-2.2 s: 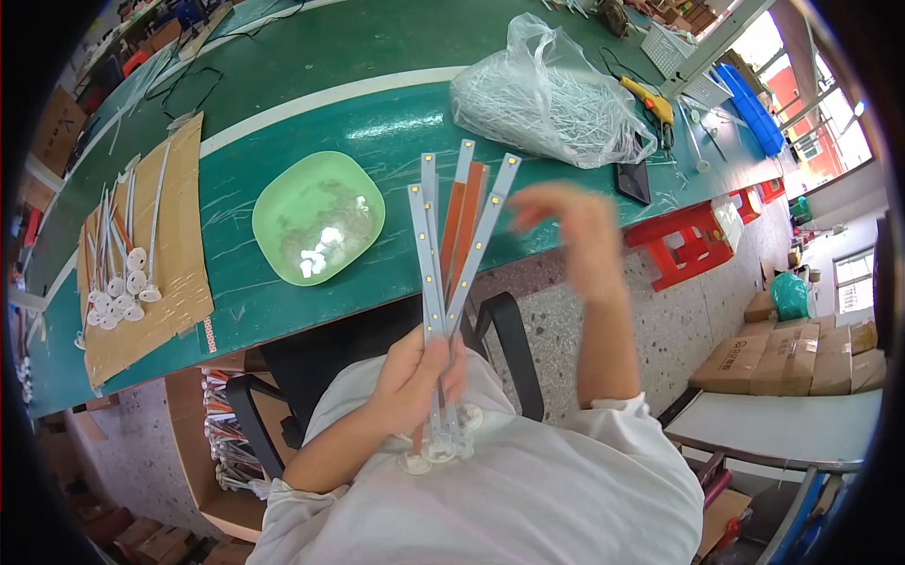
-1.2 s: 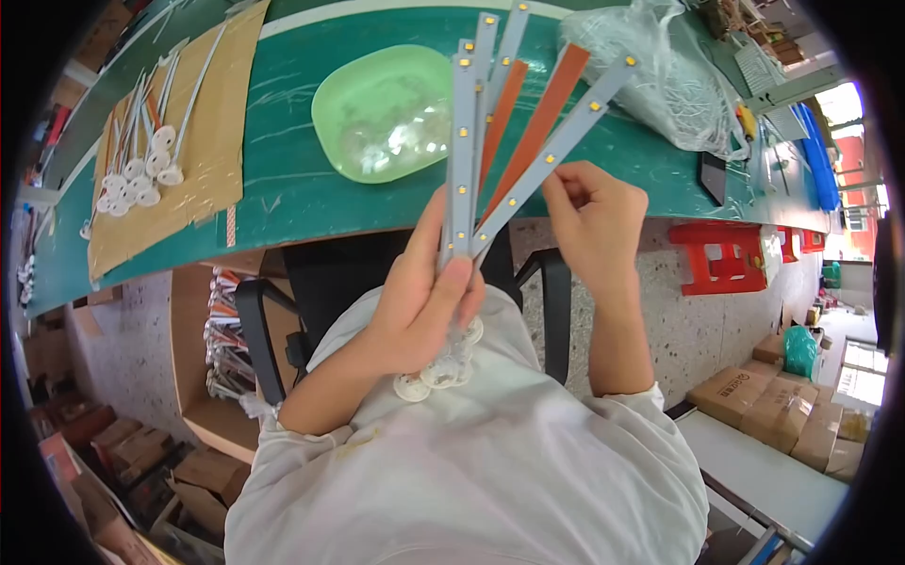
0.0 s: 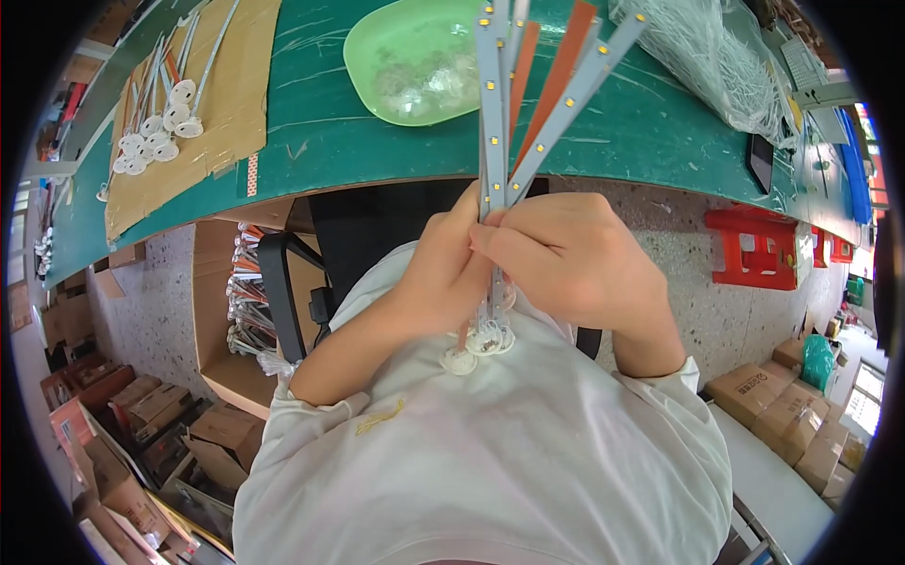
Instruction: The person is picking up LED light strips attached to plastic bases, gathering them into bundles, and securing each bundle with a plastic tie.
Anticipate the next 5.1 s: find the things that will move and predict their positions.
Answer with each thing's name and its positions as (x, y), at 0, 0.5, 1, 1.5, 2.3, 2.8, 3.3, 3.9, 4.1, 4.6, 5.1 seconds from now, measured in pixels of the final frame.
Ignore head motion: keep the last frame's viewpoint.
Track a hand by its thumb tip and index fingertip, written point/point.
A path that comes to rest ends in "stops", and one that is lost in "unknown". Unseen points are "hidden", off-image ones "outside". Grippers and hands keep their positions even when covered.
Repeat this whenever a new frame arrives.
bundle of LED strips with white bases: (498, 205) (490, 205) (491, 209) (508, 216) (491, 230) (488, 210) (498, 220) (542, 250) (563, 310) (97, 297) (193, 328)
white plastic tie: hidden (491, 216) (509, 205) (514, 244) (528, 247) (521, 229) (531, 239) hidden hidden hidden hidden
left hand: (503, 228)/(512, 214) (480, 205)/(521, 206) (487, 205)/(520, 202) (502, 230)/(537, 235) (514, 241)/(527, 233) (502, 217)/(520, 217) (512, 221)/(521, 232) (550, 272)/(551, 251) (554, 337)/(562, 285) (100, 386)/(102, 342) (192, 316)/(203, 316)
right hand: (506, 253)/(491, 238) (508, 209)/(505, 207) (496, 269)/(493, 230) (547, 252)/(532, 225) (520, 262)/(516, 245) (541, 230)/(553, 202) (565, 211)/(531, 254) (567, 269)/(556, 231) (551, 210)/(529, 157) (128, 227)/(121, 164) (294, 67)/(302, 53)

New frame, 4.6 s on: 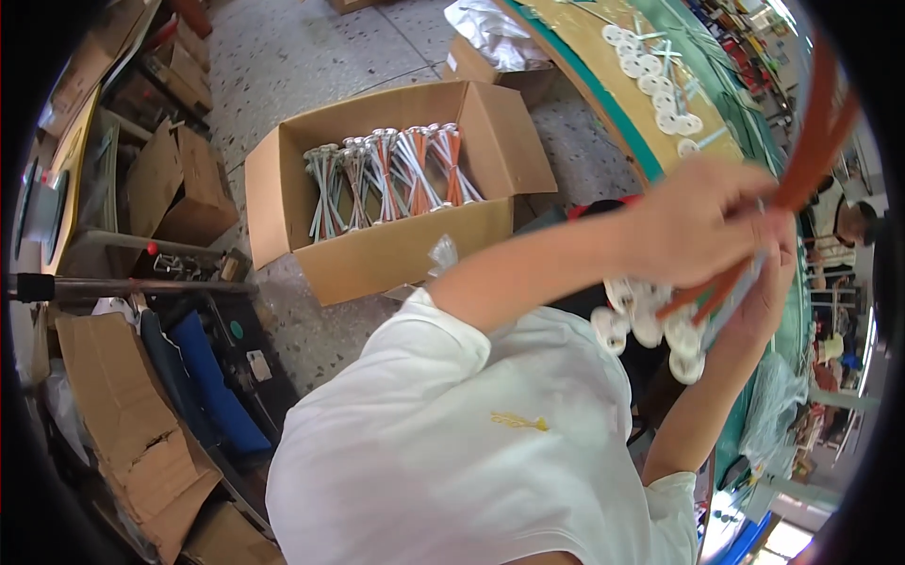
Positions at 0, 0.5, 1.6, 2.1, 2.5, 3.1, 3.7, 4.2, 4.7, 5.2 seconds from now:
bundle of LED strips with white bases: (771, 212) (378, 104) (391, 174) (399, 166) stops
bundle of LED strips with white bases: hidden hidden hidden hidden (641, 36) (641, 36) (644, 39) (687, 30) (681, 44) (672, 64)
left hand: (779, 230)/(772, 228) (376, 100)/(373, 113) (395, 190)/(383, 197) (409, 198)/(383, 196) (420, 241)/(419, 208) (408, 248)/(401, 226) stops
right hand: (767, 231)/(770, 199) (722, 229)/(723, 226) (725, 241)/(729, 239) (717, 242)/(722, 239) (691, 226)/(704, 220) (702, 81)/(711, 96) (634, 36)/(643, 42) (686, 18)/(679, 15) (650, 40)/(666, 49) (648, 68)/(652, 70)

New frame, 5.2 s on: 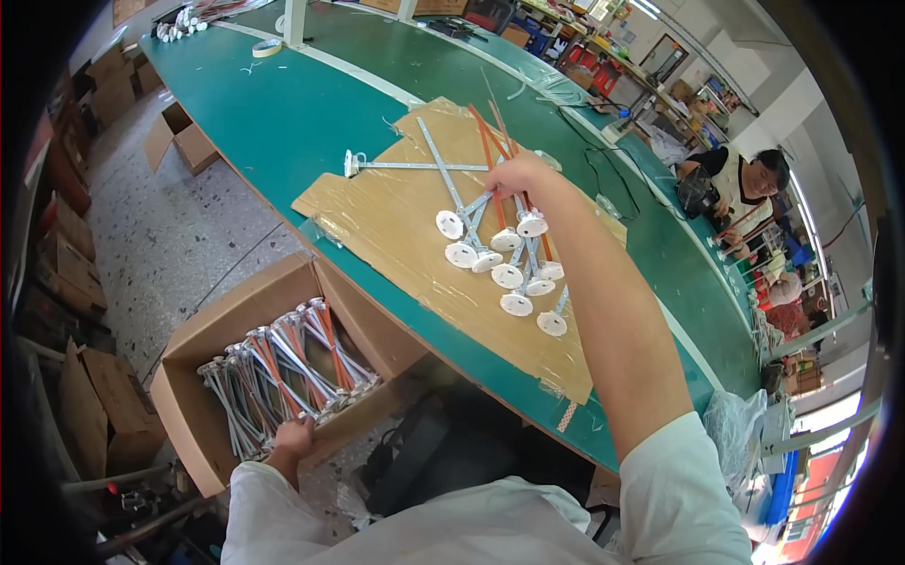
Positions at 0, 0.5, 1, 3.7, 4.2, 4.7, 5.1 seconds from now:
bundle of LED strips with white bases: (512, 172) (537, 153) (734, 240) hidden hidden (804, 402) (792, 397)
small bunch of LED strips with white bases: (452, 186) (452, 186) (452, 186) (434, 115) (501, 191) (481, 111) (727, 178)
left hand: (323, 444)/(308, 427) (322, 445)/(306, 428) (321, 434)/(309, 426) (436, 132)/(425, 123) (523, 228)/(496, 211) (475, 149)/(464, 133) (737, 223)/(727, 195)
right hand: (485, 188)/(491, 184) (516, 147)/(525, 150) (713, 218)/(708, 239) unknown

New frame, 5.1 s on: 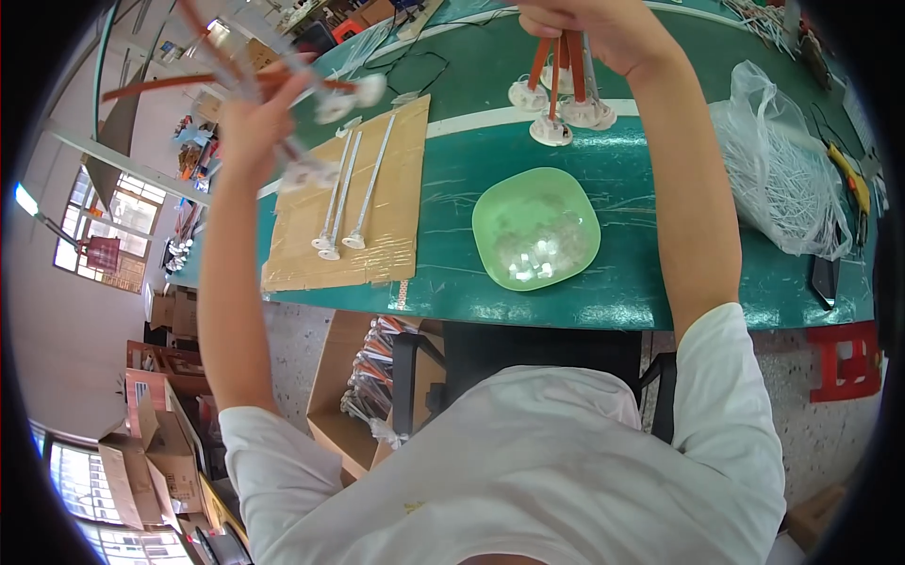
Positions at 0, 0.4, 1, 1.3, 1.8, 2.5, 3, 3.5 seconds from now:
bundle of LED strips with white bases: (568, 28) (495, 56) (493, 66) (504, 64) (521, 46) (531, 60) (510, 24) outside
small bunch of LED strips with white bases: (257, 102) (447, 67) (484, 74) (496, 73) (513, 49) (531, 60) (510, 24) outside
left hand: (304, 79)/(302, 68) (498, 85)/(491, 75) (510, 81)/(510, 63) (531, 77)/(529, 60) outside outside outside unknown
right hand: outside (436, 62)/(469, 36) (454, 62)/(481, 45) (449, 62)/(484, 36) outside outside outside (470, 12)/outside

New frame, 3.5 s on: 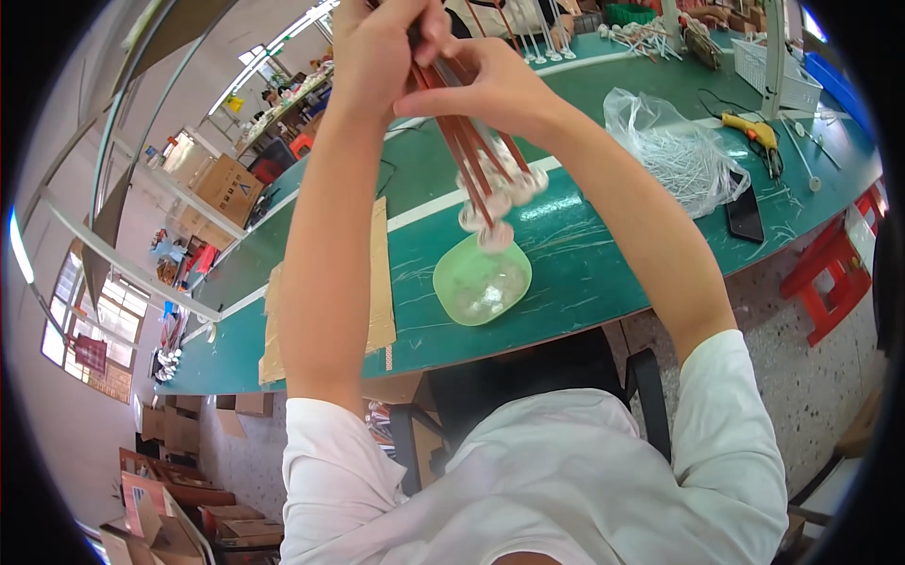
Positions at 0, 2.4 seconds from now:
bundle of LED strips with white bases: (441, 88) (616, 357)
small bunch of LED strips with white bases: (441, 88) (616, 357)
left hand: outside (616, 373)/(626, 369)
right hand: (406, 132)/(422, 80) (606, 329)/(606, 343)

